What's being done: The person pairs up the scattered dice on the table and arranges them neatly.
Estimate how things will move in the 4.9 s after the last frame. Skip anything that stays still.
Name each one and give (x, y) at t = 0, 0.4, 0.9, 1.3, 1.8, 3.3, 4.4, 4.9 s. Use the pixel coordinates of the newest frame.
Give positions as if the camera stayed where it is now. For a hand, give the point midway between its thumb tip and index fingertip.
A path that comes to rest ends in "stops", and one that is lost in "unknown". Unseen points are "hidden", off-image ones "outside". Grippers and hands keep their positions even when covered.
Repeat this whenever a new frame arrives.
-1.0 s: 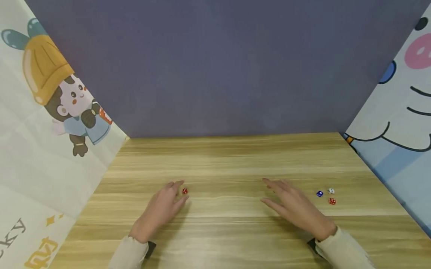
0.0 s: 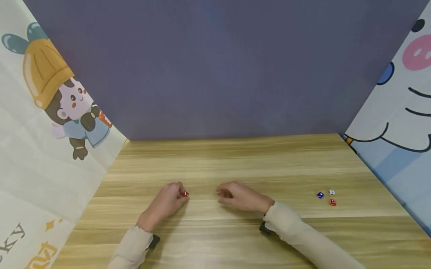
red die: (186, 194) (186, 195) (204, 190) (226, 188) (243, 194) (246, 199) stops
left hand: (186, 199) (187, 198) (206, 194) (227, 192) (244, 198) (247, 202) stops
right hand: (218, 198) (208, 197) (212, 193) (230, 193) (245, 199) (248, 203) (317, 200) (338, 203)

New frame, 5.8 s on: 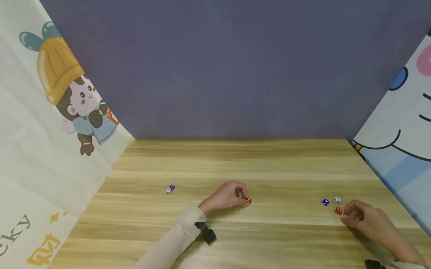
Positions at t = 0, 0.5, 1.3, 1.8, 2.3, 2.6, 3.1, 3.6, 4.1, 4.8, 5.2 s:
red die: (338, 211) (336, 212) (332, 208) (333, 208) (332, 208) (331, 207) (310, 202) (274, 199) (252, 200) (253, 204) (253, 204)
right hand: (348, 218) (342, 217) (335, 213) (336, 213) (336, 212) (335, 211) (311, 205) (276, 204) (254, 205) (255, 209) (254, 209)

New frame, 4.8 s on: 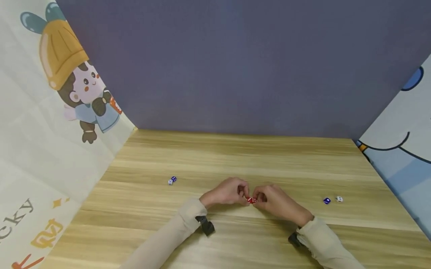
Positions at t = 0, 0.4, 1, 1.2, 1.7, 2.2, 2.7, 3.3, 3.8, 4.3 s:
left hand: (250, 204) (250, 204) (250, 205) (249, 203) (209, 182) (168, 184) (170, 189) stops

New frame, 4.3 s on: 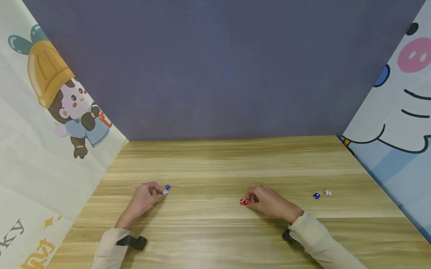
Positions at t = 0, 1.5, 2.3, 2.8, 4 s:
white die: (165, 192) (183, 196) (234, 186) (241, 191) (240, 188)
left hand: (165, 197) (184, 200) (234, 190) (242, 195) (242, 192)

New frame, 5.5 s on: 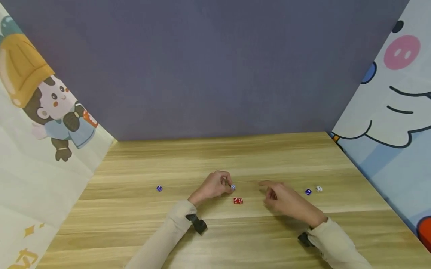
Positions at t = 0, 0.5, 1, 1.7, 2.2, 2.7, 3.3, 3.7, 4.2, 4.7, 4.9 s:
white die: (319, 188) (319, 188) (319, 188) (319, 189) (319, 189) (315, 184) (278, 177) (255, 186) (237, 186) stops
right hand: (264, 193) (311, 189) (322, 190) (322, 194) (322, 194) (316, 188) (280, 183) (257, 189) (241, 190) stops

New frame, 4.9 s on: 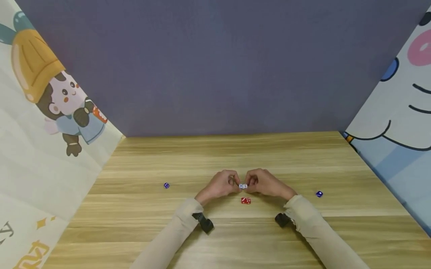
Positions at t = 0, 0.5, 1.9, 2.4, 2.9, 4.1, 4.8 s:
blue die: (166, 185) (166, 185) hidden (166, 183) (167, 182) (188, 171) (236, 170)
left hand: (242, 190) (243, 190) (175, 181) (167, 186) (168, 186) (188, 175) (237, 174)

